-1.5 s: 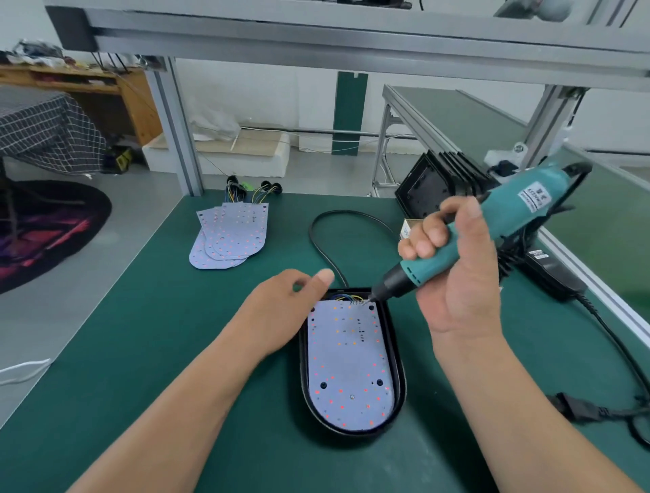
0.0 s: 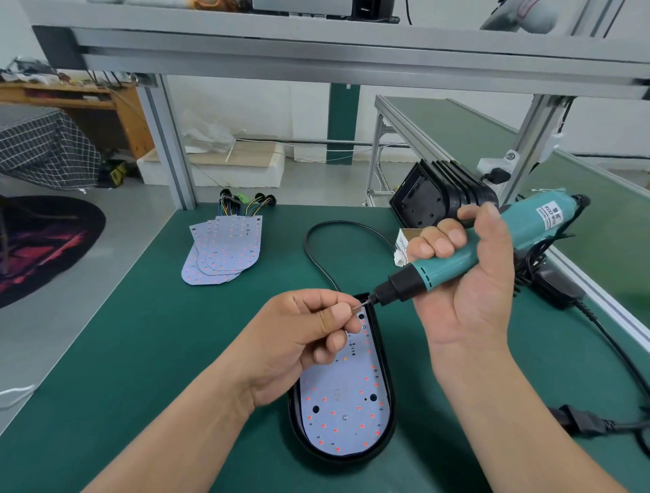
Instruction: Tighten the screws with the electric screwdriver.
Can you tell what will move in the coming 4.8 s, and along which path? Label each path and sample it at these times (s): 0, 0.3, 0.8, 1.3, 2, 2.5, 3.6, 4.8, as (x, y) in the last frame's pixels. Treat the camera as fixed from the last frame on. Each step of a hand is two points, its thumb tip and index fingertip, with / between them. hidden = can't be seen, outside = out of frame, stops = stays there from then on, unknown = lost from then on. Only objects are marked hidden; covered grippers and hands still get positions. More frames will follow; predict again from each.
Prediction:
teal electric screwdriver: (475, 247) (474, 247) (474, 247) (476, 246) (468, 256) (459, 258) (405, 256) (500, 253)
left hand: (351, 313)/(358, 312) (347, 312)/(359, 311) (346, 317)/(358, 310) (347, 319)/(358, 312) (297, 275)/(314, 284) (305, 332)/(304, 324) (325, 358)/(327, 321) (321, 351)/(322, 312)
right hand: (474, 207)/(462, 219) (473, 206)/(461, 218) (472, 208)/(460, 222) (465, 209)/(457, 222) (476, 214)/(455, 231) (460, 216)/(443, 233) (386, 229)/(388, 239) (499, 214)/(482, 230)

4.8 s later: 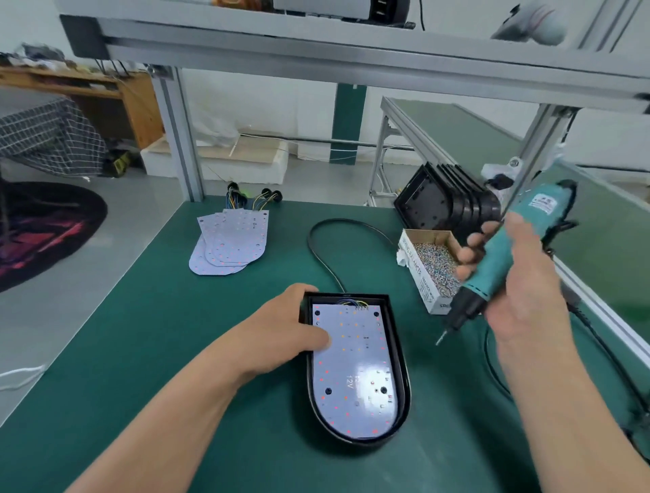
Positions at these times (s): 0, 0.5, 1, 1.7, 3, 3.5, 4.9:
teal electric screwdriver: (503, 254) (530, 312) (524, 315) (516, 320) stops
assembled black LED lamp with cable: (354, 367) (335, 355) (334, 345) (323, 305) (357, 314) (322, 324) (372, 312)
left hand: (325, 342)/(327, 306) (312, 311)/(301, 320) (305, 301)/(293, 311) (293, 288)/(294, 291) (343, 278)/(348, 292) (323, 277)/(332, 294) (343, 281)/(357, 283)
right hand: (502, 218)/(485, 233) (501, 291)/(513, 299) (466, 263)/(461, 254) (393, 284)/(398, 287) (359, 299)/(346, 302) (382, 284)/(374, 270) (385, 306)/(361, 285)

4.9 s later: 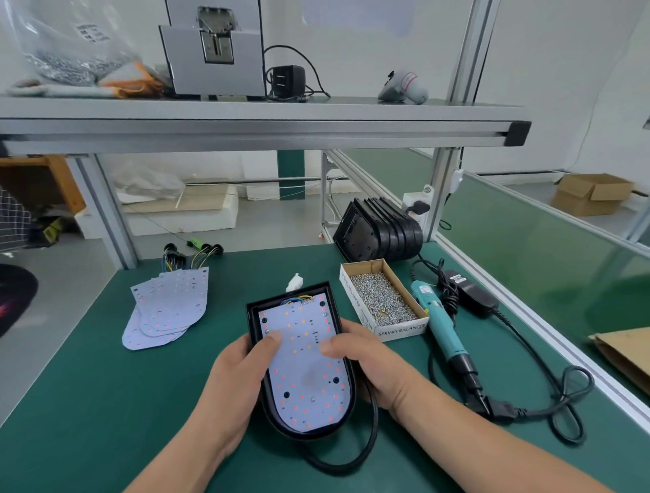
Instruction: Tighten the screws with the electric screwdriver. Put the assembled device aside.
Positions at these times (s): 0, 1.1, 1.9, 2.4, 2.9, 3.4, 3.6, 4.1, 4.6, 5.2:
assembled black LED lamp with cable: (303, 361) outside outside outside outside hidden hidden hidden hidden hidden
black plastic casing: (356, 233) (356, 233) (356, 233) (356, 233) (356, 233) (356, 233) (354, 233) (355, 233) (319, 248) (325, 382)
left hand: (278, 332)/(294, 331) (295, 373)/(303, 353) unknown
right hand: (319, 350)/(297, 332) outside outside outside outside (371, 223)/(381, 222) (351, 222)/(369, 207) (369, 220)/(374, 213) (335, 244)/(333, 216) (322, 347)/(320, 317)

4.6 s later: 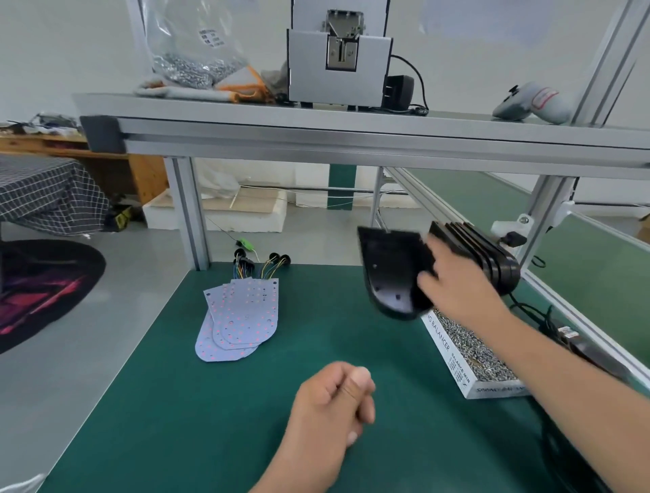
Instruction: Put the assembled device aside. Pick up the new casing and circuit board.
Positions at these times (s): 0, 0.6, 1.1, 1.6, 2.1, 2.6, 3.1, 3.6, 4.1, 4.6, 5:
black plastic casing: (396, 272) (396, 432) stops
white LED circuit board with cable: (250, 311) (250, 311) (250, 311) (250, 311) (260, 304) (301, 304) (367, 368) (374, 432) (346, 425) (319, 362) (262, 350)
left hand: (363, 368)/(370, 395) (332, 348)/(331, 374) (296, 359)/(307, 343) (296, 364)/(313, 353) (295, 351)/(307, 348) (311, 341)/(319, 339) (269, 378)/(289, 378) (343, 371)/(340, 335) (311, 349)/(323, 346) (290, 336)/(317, 322) (252, 322)/(267, 327)
right hand: (425, 273)/(424, 241) (424, 402)/(416, 361) (313, 266)/(308, 269) (285, 262)/(279, 265) (309, 255)/(312, 255) (342, 254)/(343, 260) (423, 301)/(416, 302) (417, 316)/(408, 308) (392, 348)/(392, 323) (382, 362)/(369, 357) (395, 376)/(392, 367)

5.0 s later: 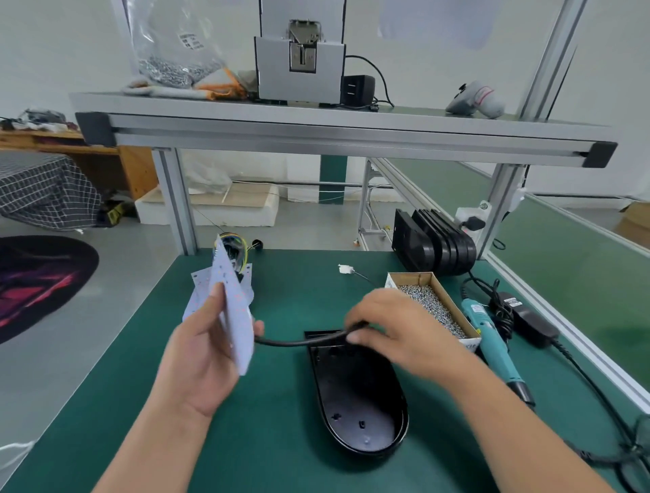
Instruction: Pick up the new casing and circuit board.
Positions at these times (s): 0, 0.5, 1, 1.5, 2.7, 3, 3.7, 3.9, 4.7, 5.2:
black plastic casing: (359, 394) (359, 394) (359, 394) (359, 394) (376, 375) (366, 367) (362, 361) (356, 369) (308, 329) (317, 343)
white LED circuit board with cable: (234, 305) (309, 371) (260, 320) (295, 336) (321, 338) (296, 338) (309, 355) (321, 353) (281, 323) (290, 335)
left hand: (226, 285)/(238, 288) (312, 332)/(329, 327) (247, 294)/(267, 290) (282, 313)/(303, 305) (310, 315)/(324, 301) (287, 312)/(307, 308) (308, 323)/(332, 329) (315, 323)/(332, 325) (266, 301)/(290, 297) (278, 309)/(296, 301)
right hand: (350, 332)/(348, 325) (344, 307)/(350, 314) (390, 288)/(395, 288) (359, 314)/(362, 307) (347, 324)/(356, 314) (359, 316)/(372, 302) (361, 305)/(374, 299) (344, 309)/(355, 298) (372, 294)/(379, 305) (459, 261)/(460, 259)

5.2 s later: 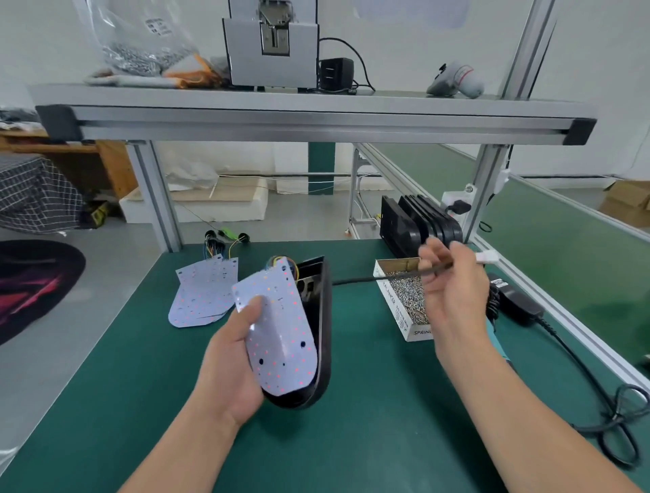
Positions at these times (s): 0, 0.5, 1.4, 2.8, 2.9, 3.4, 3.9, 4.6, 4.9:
black plastic casing: (307, 333) (308, 333) (339, 363) (320, 341) (321, 341) (314, 336) (309, 333) (305, 331) (304, 332)
white LED circuit board with cable: (275, 327) (273, 327) (315, 357) (333, 348) (348, 354) (372, 362) (363, 371) (362, 372) (353, 375)
left hand: (263, 301)/(281, 292) (257, 301)/(278, 287) (306, 318)/(320, 313) (299, 321)/(329, 312) (297, 317)/(316, 299) (292, 319)/(276, 276) (296, 321)/(275, 277) (284, 313)/(271, 274) (295, 318)/(278, 280)
right hand: (444, 245)/(445, 243) (340, 293)/(349, 309) (334, 296)/(333, 265) (351, 280)/(346, 268) (361, 284)/(353, 272) (341, 266)/(331, 261) (310, 290)/(320, 270) (311, 289)/(315, 272) (314, 295)/(310, 289)

